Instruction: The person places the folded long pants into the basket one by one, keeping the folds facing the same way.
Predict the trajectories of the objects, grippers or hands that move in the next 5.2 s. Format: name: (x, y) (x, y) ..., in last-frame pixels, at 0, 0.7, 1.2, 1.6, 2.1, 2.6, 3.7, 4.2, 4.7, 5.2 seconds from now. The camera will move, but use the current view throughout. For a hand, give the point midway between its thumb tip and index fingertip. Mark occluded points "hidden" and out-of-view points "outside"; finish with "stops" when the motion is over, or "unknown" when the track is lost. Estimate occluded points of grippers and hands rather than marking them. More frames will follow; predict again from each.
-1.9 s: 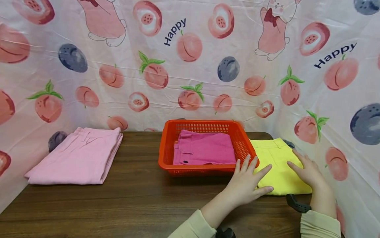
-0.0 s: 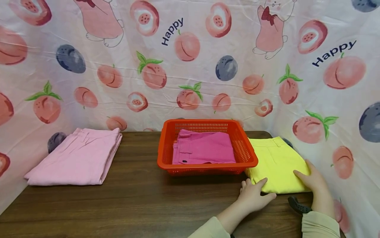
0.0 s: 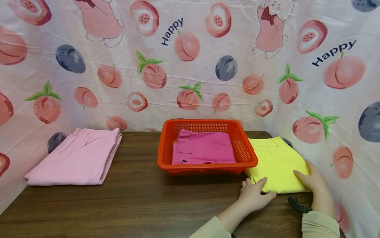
folded yellow pants: (278, 165) (278, 165) (280, 168) (280, 170) (280, 170) (281, 171) (288, 167) (292, 164) (299, 159) (304, 155)
left hand: (264, 184) (259, 180) (258, 181) (260, 182) (259, 183) (259, 183) (265, 181) (269, 179) (273, 175) (276, 172)
right hand: (294, 163) (294, 163) (293, 165) (293, 169) (292, 170) (292, 170) (303, 161) (312, 157) (324, 156) (335, 153)

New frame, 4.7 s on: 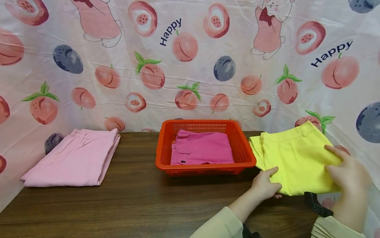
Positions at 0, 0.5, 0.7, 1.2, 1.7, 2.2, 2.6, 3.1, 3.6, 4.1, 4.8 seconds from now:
folded yellow pants: (297, 160) (303, 156) (305, 154) (303, 150) (296, 148) (290, 144) (284, 142) (275, 138) (266, 135) (255, 133) (235, 132)
left hand: (271, 176) (274, 173) (276, 172) (273, 168) (267, 166) (261, 162) (256, 159) (247, 155) (238, 152) (228, 150) (209, 135)
right hand: (322, 156) (333, 154) (337, 154) (336, 151) (325, 148) (317, 144) (312, 142) (300, 138) (289, 135) (279, 134) (259, 133)

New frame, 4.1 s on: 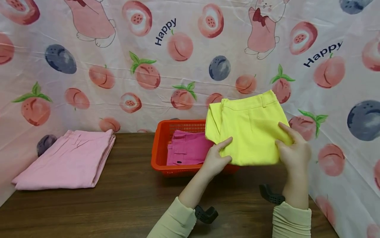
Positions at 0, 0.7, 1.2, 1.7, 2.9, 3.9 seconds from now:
folded yellow pants: (249, 130) (231, 130) (224, 133) (223, 133) (223, 127) (213, 125)
left hand: (225, 148) (205, 133) (198, 135) (198, 136) (192, 129) (192, 125)
right hand: (272, 131) (253, 130) (243, 130) (242, 130) (267, 123) (231, 123)

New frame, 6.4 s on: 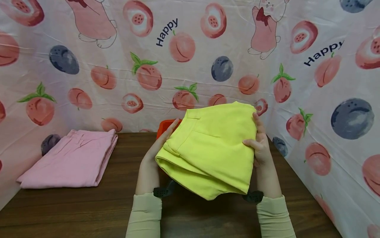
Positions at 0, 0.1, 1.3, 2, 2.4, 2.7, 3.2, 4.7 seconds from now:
folded yellow pants: (211, 147) (210, 148) (200, 135) (204, 136) (206, 139) (206, 142) (209, 142) (208, 131)
left hand: (169, 122) (171, 125) (166, 120) (167, 121) (169, 122) (172, 130) (176, 133) (178, 120)
right hand: (241, 126) (240, 126) (220, 129) (224, 131) (228, 132) (226, 134) (228, 134) (224, 121)

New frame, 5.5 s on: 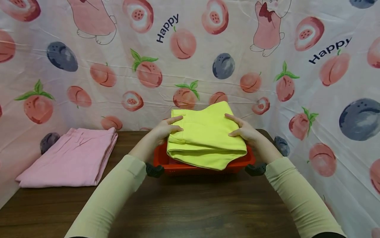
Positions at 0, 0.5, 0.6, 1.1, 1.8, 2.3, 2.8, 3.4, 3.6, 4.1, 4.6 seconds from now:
folded yellow pants: (206, 134) (205, 140) (205, 140) (204, 140) (202, 140) stops
left hand: (177, 123) (176, 130) (175, 131) (175, 135) (174, 140) (173, 142) (174, 143) (183, 146) (184, 148) stops
right hand: (220, 125) (219, 132) (219, 133) (218, 136) (216, 142) (215, 144) (214, 145) (214, 147) (214, 149) (213, 150) (212, 152)

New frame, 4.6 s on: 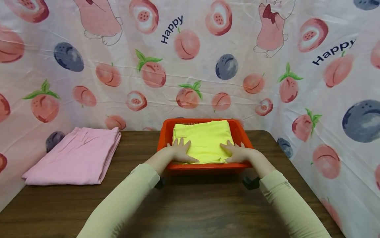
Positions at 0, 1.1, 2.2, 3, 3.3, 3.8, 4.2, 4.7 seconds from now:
left hand: (188, 149) (184, 130) (188, 137) (188, 138) (188, 138) (187, 137) (186, 143) (184, 152)
right hand: (215, 151) (214, 131) (209, 136) (208, 138) (209, 137) (209, 138) (207, 141) (207, 149)

